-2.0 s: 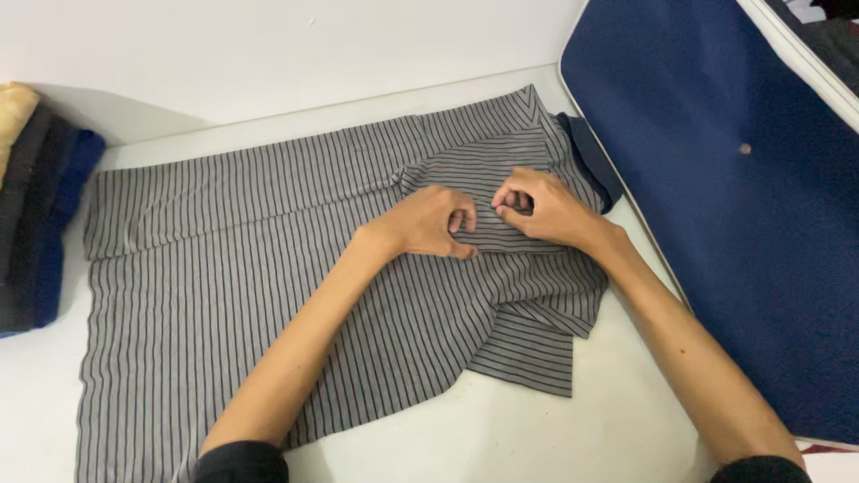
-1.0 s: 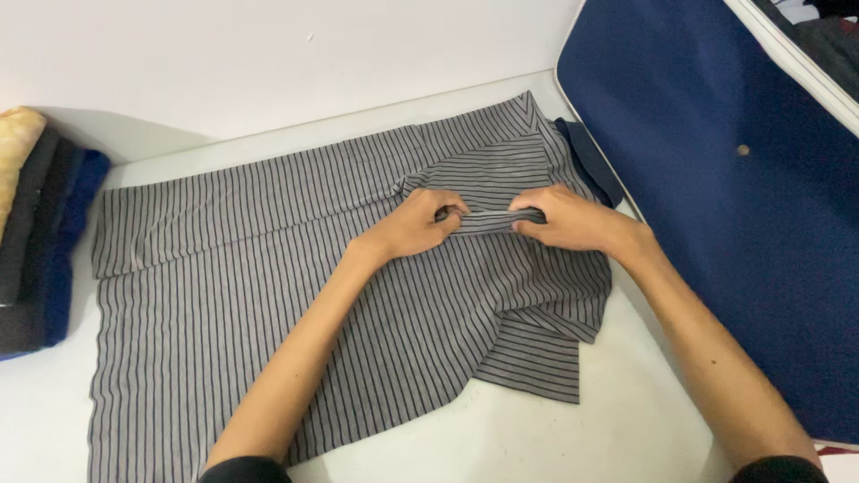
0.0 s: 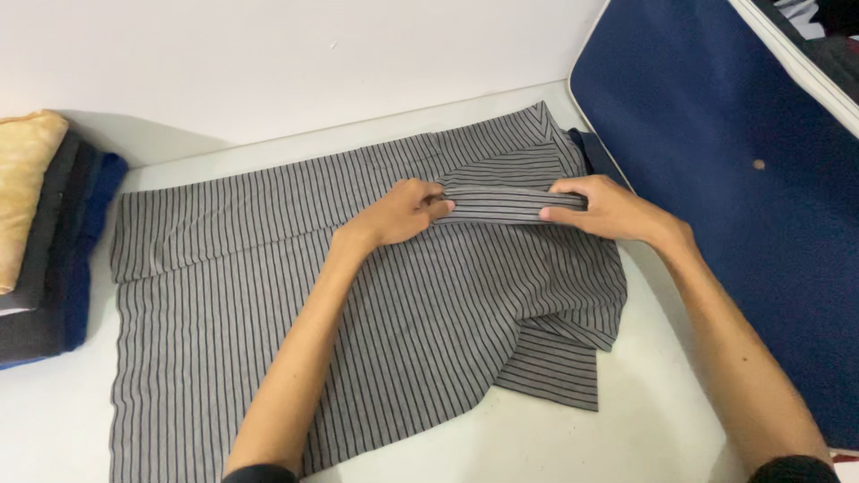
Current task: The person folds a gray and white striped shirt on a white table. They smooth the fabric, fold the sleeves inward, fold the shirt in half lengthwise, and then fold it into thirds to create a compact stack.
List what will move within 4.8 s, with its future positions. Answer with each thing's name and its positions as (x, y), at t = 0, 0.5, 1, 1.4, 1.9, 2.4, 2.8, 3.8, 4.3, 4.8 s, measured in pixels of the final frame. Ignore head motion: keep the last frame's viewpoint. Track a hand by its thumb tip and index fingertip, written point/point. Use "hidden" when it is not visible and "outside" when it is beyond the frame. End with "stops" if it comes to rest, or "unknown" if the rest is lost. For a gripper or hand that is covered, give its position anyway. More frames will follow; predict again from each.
left hand: (451, 206)/(433, 219) (443, 167)/(436, 169) (433, 166)/(434, 142) (430, 201)/(432, 143) (430, 202)/(433, 149) (431, 203)/(431, 153) (430, 199)/(427, 154) (435, 190)/(427, 155) (453, 177)/(448, 149) (462, 190)/(449, 155)
right hand: (543, 217)/(550, 203) (551, 137)/(548, 121) (529, 144)/(519, 121) (534, 158)/(524, 125) (538, 157)/(528, 127) (535, 153)/(530, 122) (543, 145)/(532, 121) (535, 150)/(533, 128) (512, 153)/(506, 136) (498, 186)/(508, 148)

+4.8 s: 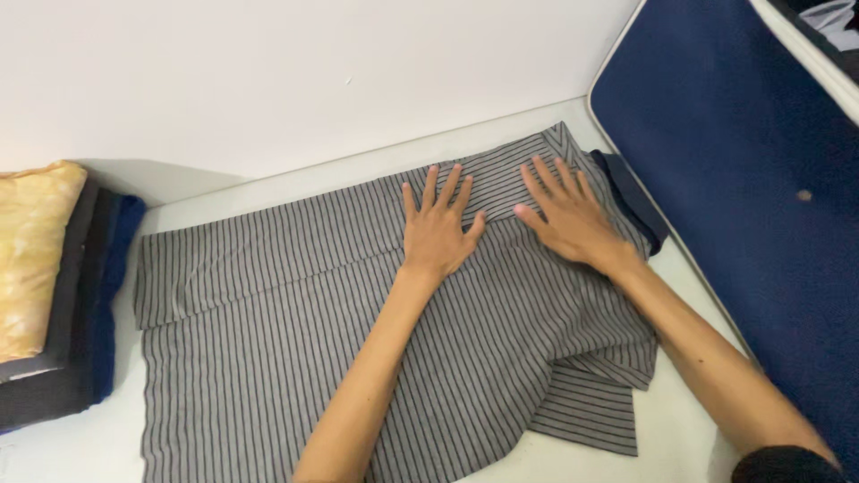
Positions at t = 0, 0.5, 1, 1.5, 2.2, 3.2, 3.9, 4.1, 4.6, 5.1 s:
gray striped shirt: (397, 317) (401, 319) (396, 317) (406, 310) (397, 304) (390, 294) (379, 297) (385, 293) (385, 297) (405, 293)
left hand: (481, 217)/(466, 180) (486, 219)/(464, 174) (480, 225)/(457, 182) (238, 265)/(200, 238) (245, 235)/(188, 209) (335, 242)/(316, 218) (585, 354)/(573, 339) (590, 351)/(582, 339) (586, 355)/(591, 344) (273, 304)/(247, 280)
right hand: (519, 212)/(527, 170) (497, 201)/(499, 166) (504, 206)/(526, 159) (500, 206)/(520, 160) (501, 193)/(519, 148) (517, 183)/(519, 165) (594, 228)/(596, 218) (596, 224)/(596, 215) (598, 225)/(596, 210) (536, 420)/(555, 391)

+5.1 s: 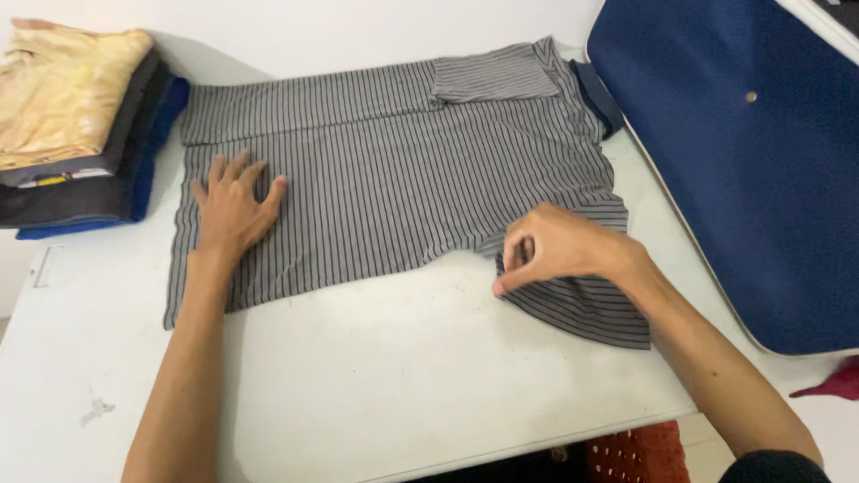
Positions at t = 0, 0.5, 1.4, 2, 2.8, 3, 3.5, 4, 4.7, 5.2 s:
gray striped shirt: (396, 177) (389, 176) (395, 178) (396, 183) (368, 192) (364, 195) (396, 182) (399, 183) (398, 177) (398, 175)
left hand: (280, 186)/(259, 168) (258, 188)/(234, 163) (281, 211)/(259, 179) (262, 220)/(242, 182) (555, 214)/(559, 174) (550, 219)/(554, 179) (434, 188)/(430, 152) (239, 198)/(215, 175) (408, 274)/(405, 226) (416, 286)/(417, 239)
right hand: (502, 288)/(521, 268) (504, 246)/(494, 238) (544, 189)/(553, 148) (549, 198)/(566, 155) (606, 163)/(585, 138) (591, 154)/(580, 140) (538, 181)/(535, 148) (533, 182)/(528, 148) (466, 275)/(474, 257) (480, 271)/(475, 266)

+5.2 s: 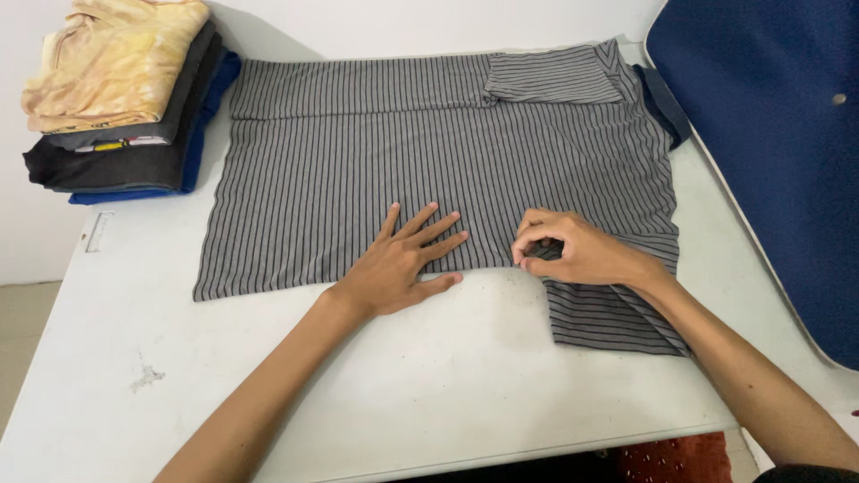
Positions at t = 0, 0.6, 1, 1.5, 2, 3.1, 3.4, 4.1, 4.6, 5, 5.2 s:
gray striped shirt: (448, 169) (448, 163) (450, 153) (451, 148) (443, 157) (443, 146) stops
left hand: (460, 282)/(461, 235) (434, 265)/(449, 222) (292, 238)/(326, 221) (217, 192)/(217, 195) (243, 175)/(238, 178) (241, 178)/(239, 175) (229, 174)/(228, 165) (233, 181)/(235, 175) (241, 212)/(252, 216) (217, 183)/(231, 164) (224, 187)/(236, 173)
right hand: (525, 271)/(520, 266) (520, 250)/(522, 251) (524, 244)/(525, 246) (532, 241)/(527, 239) (577, 287)/(586, 263) (629, 178)/(645, 160) (643, 186)/(656, 150) (651, 154)/(645, 145) (620, 181)/(625, 160) (667, 129)/(671, 95) (640, 135)/(638, 103)

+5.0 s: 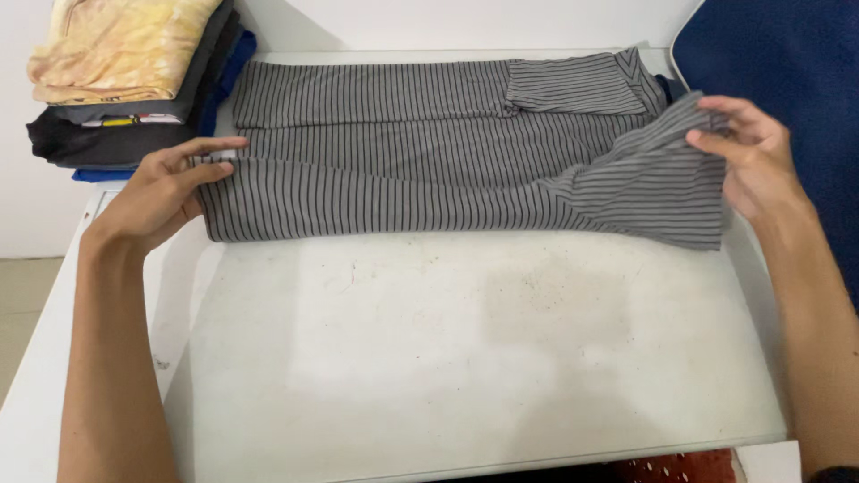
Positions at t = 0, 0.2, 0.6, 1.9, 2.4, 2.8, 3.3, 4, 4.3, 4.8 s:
gray striped shirt: (463, 150) (458, 146) (461, 148) (461, 147) (463, 165) (465, 171) stops
left hand: (227, 174)/(242, 155) (232, 178)/(245, 165) (238, 184)/(251, 179) (226, 164)/(224, 166) (228, 195)/(224, 199) (223, 174)/(228, 182) (230, 175)/(208, 186) (230, 169)/(202, 173) (403, 217)/(373, 176) (281, 226)/(262, 185)
right hand: (687, 144)/(693, 109) (657, 148)/(657, 115) (647, 139)/(641, 116) (489, 174)/(503, 162) (511, 207)/(520, 185) (519, 177)/(527, 173) (510, 182)/(520, 178) (428, 211)/(423, 187) stops

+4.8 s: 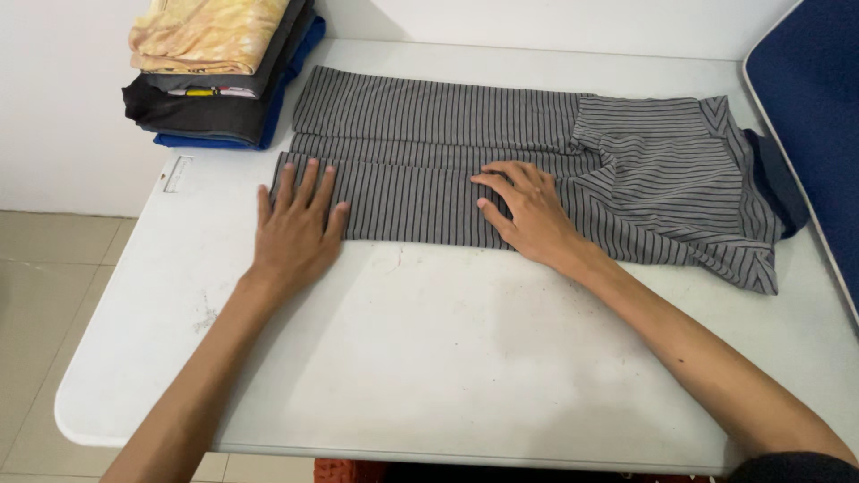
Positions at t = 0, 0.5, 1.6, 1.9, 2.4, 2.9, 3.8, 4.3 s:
gray striped shirt: (523, 172) (523, 174) (505, 170) (501, 169) (501, 170) (506, 174) stops
left hand: (341, 207)/(326, 168) (426, 199)/(413, 165) (611, 165)/(590, 152) (602, 155)/(587, 148) (604, 162)/(591, 145) (604, 179)/(621, 140) (607, 180)/(609, 125) (603, 177)/(606, 124)
right hand: (481, 207)/(476, 182) (482, 210)/(479, 185) (729, 204)/(732, 214) (721, 210)/(730, 192) (698, 226)/(729, 235) (706, 181)/(725, 184) (708, 156)/(715, 113) (727, 184)/(739, 201)

